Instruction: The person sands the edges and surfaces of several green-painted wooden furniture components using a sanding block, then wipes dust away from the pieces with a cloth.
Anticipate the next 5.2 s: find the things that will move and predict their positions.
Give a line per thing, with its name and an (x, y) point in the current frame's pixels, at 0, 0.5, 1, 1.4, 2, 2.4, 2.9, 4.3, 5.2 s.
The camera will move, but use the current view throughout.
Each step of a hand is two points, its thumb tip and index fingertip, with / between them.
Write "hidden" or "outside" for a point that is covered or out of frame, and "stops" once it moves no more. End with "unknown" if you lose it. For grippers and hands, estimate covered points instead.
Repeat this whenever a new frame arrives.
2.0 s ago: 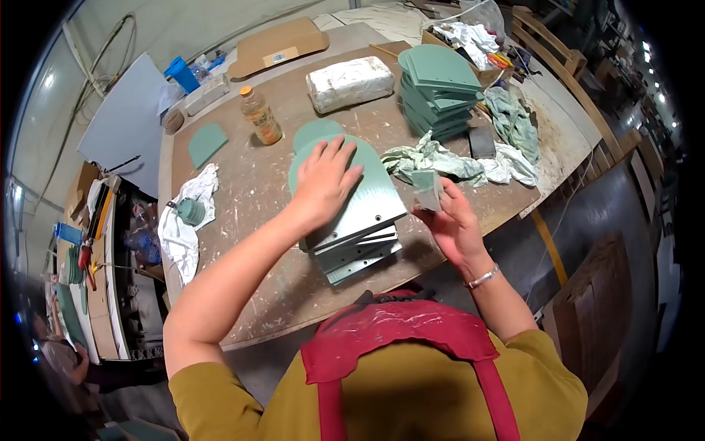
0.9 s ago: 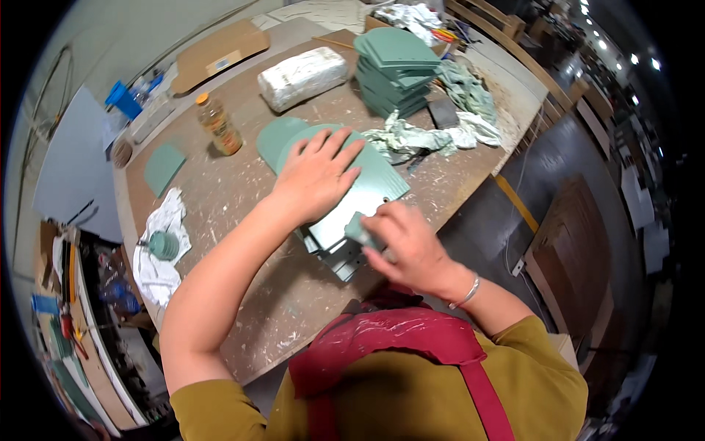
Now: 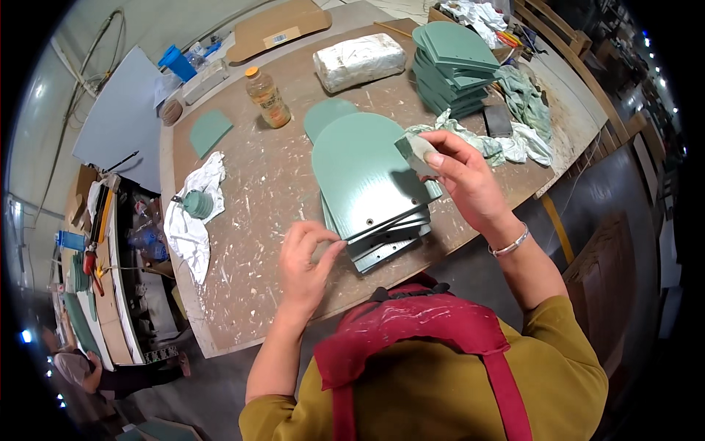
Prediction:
small green-stained sanding pad: (418, 154) (437, 146) (428, 150) (445, 133) (425, 127) (409, 103) (411, 107) (423, 136) (410, 141)
green arched wooden panel: (369, 176) (369, 176) (349, 165) (351, 154) (358, 162) (357, 161) (356, 163) (365, 189) (365, 189)
left hand: (341, 246)/(333, 238) (326, 228)/(319, 231) (305, 192)/(305, 195) (299, 201)/(297, 190) (318, 133)/(314, 139) (326, 128)/(326, 127) (324, 131)/(325, 129) (320, 154)/(318, 162) (327, 101)/(326, 104)
right hand: (430, 154)/(413, 140) (450, 149)/(433, 135) (442, 153)/(424, 137) (457, 138)/(444, 122) (433, 127)/(422, 116) (415, 114)/(402, 95) (426, 114)/(404, 100) (433, 140)/(424, 129) (421, 142)/(411, 138)

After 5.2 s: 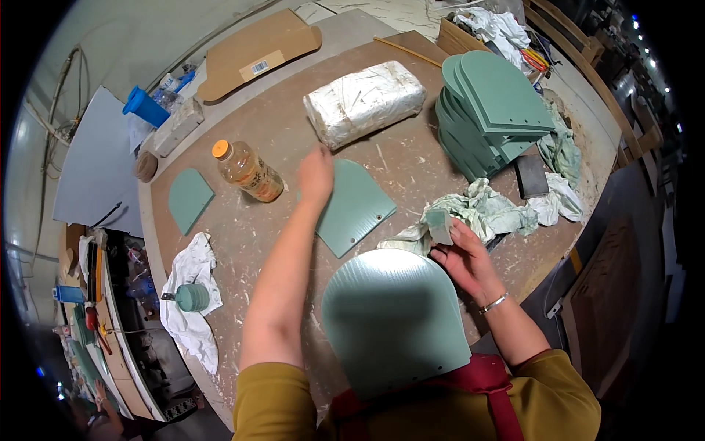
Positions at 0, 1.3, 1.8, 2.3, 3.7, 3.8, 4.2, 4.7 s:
small green-stained sanding pad: (439, 226) hidden hidden (405, 250) (182, 290) (179, 292) (172, 288) (190, 280)
green-coated putty stick: (173, 297) (173, 297) (173, 297) (173, 297) (181, 277) (179, 276) (178, 275) (174, 297)
left hand: (326, 155)/(325, 157) (333, 316)/(339, 293) (342, 313)/(354, 300) (260, 361)/(261, 356) (160, 271)/(165, 271) (160, 271)/(166, 273) (163, 271)/(169, 272) (164, 296)/(164, 294)
right hand: (453, 230)/(439, 219) (437, 274)/(422, 270) (438, 274)/(432, 263) (431, 255)/(392, 227) (190, 282)/(174, 286) (187, 282)/(172, 288) (184, 287)/(172, 293) (184, 276)/(192, 281)

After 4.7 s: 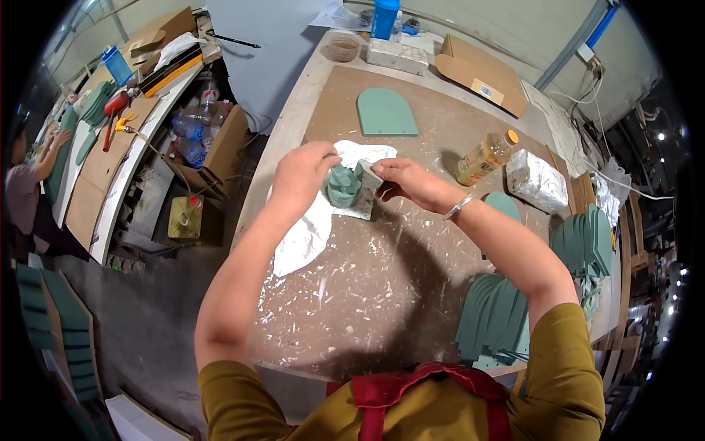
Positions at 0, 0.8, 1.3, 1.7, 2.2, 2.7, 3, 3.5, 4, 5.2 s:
small green-stained sanding pad: (369, 175) (368, 183) (364, 184) (553, 213) (568, 279) (501, 335) (496, 336) (511, 270) (508, 280) (559, 281)
left hand: (335, 161)/(330, 159) (334, 162)/(328, 159) (330, 153)/(323, 152) (401, 236)/(401, 231) (550, 348)/(559, 311) (545, 348)/(554, 312) (545, 348)/(553, 313) (539, 349)/(550, 314) (536, 350)/(549, 314) (520, 337)/(537, 308)
right hand: (373, 167)/(365, 177) (375, 170)/(364, 184) (377, 194)/(370, 180) (567, 217)/(549, 197) (573, 291)/(567, 265) (509, 338)/(492, 332) (506, 334)/(484, 332) (519, 270)/(502, 266) (517, 284)/(499, 271) (564, 286)/(563, 274)

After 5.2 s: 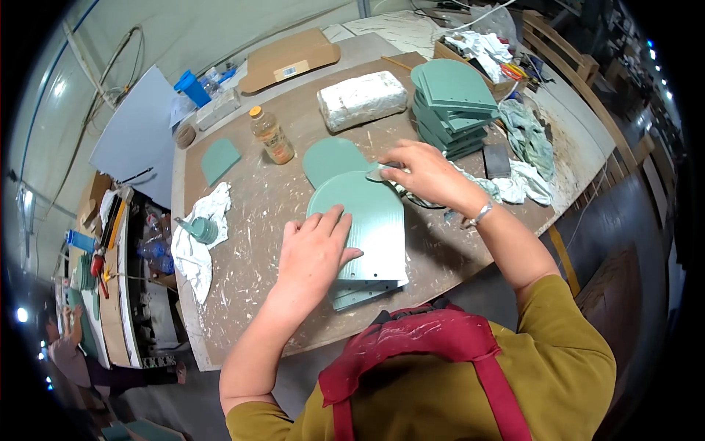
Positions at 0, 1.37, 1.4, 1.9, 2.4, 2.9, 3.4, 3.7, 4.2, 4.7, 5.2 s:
small green-stained sanding pad: (378, 173) (354, 297) (344, 296) (337, 288) (314, 283) (432, 287) (435, 233) (419, 199) (418, 272) (416, 276) (379, 166)
left hand: (355, 256)/(346, 219) (353, 241)/(371, 203) (355, 242)/(373, 203) (355, 243)/(373, 203) (354, 242)/(373, 203) (349, 244)/(370, 204) (345, 248)/(367, 206) (340, 248)/(365, 207) (342, 249)/(365, 207) (339, 247)/(363, 207) (342, 251)/(355, 232)
right hand: (385, 173)/(385, 162) (353, 312)/(363, 293) (340, 311)/(347, 293) (332, 299)/(342, 292) (312, 298)/(320, 287) (423, 297)/(438, 284) (439, 250)/(440, 225) (425, 212)/(421, 189) (427, 284)/(420, 260) (428, 285)/(418, 261) (386, 168)/(378, 156)

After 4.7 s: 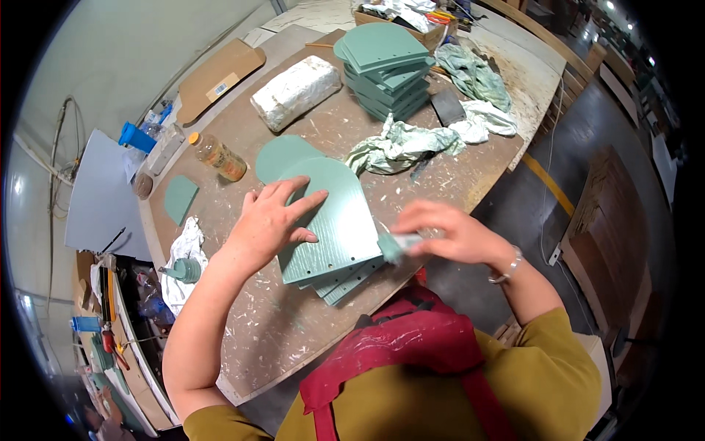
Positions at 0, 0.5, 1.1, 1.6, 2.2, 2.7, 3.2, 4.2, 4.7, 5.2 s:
small green-stained sanding pad: (398, 246) (326, 147) (304, 155) (354, 159) (397, 188) (401, 142) (393, 59) (310, 254) stops
green-stained white rag: (402, 147) (402, 147) (402, 147) (402, 147) (402, 147) (373, 150) (259, 78) (280, 172) (257, 215) (273, 250)
left hand: (311, 242)/(322, 194) (315, 245)/(322, 222) (313, 247)/(324, 221) (311, 247)/(321, 219) (315, 239)/(320, 220) (250, 190)/(254, 189) (206, 57)/(207, 56) (272, 166)/(264, 160) (247, 196)/(242, 186) (253, 222)/(252, 212)
right hand: (413, 251)/(394, 230) (333, 147)/(322, 139) (303, 152)/(305, 145) (359, 157)/(365, 152) (399, 189)/(403, 179) (408, 131)/(401, 136) (421, 35)/(355, 41) (308, 242)/(306, 249) (317, 236)/(310, 242) (315, 240)/(309, 243)

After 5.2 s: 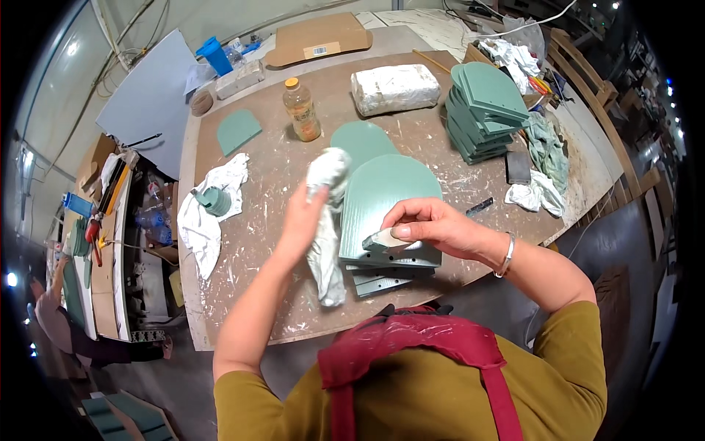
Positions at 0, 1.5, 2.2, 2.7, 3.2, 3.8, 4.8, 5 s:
small green-stained sanding pad: (386, 240) (357, 169) (352, 176) (355, 175) (358, 162) (342, 168) (318, 201) (316, 181)
green-stained white rag: (327, 220) (373, 293) (381, 280) (320, 294) (292, 262) stops
left hand: (324, 187)/(322, 177) (427, 290)/(430, 261) (452, 254)/(449, 235) (272, 248)/(269, 256) (427, 289)/(420, 254) (418, 244)/(396, 212) unknown
right hand: (396, 230)/(383, 231) (359, 154)/(364, 170) (353, 161)/(348, 175) (359, 162)/(356, 175) (369, 164)/(348, 160) (352, 168)/(331, 165) (327, 197)/(307, 203) (326, 185)/(308, 187)

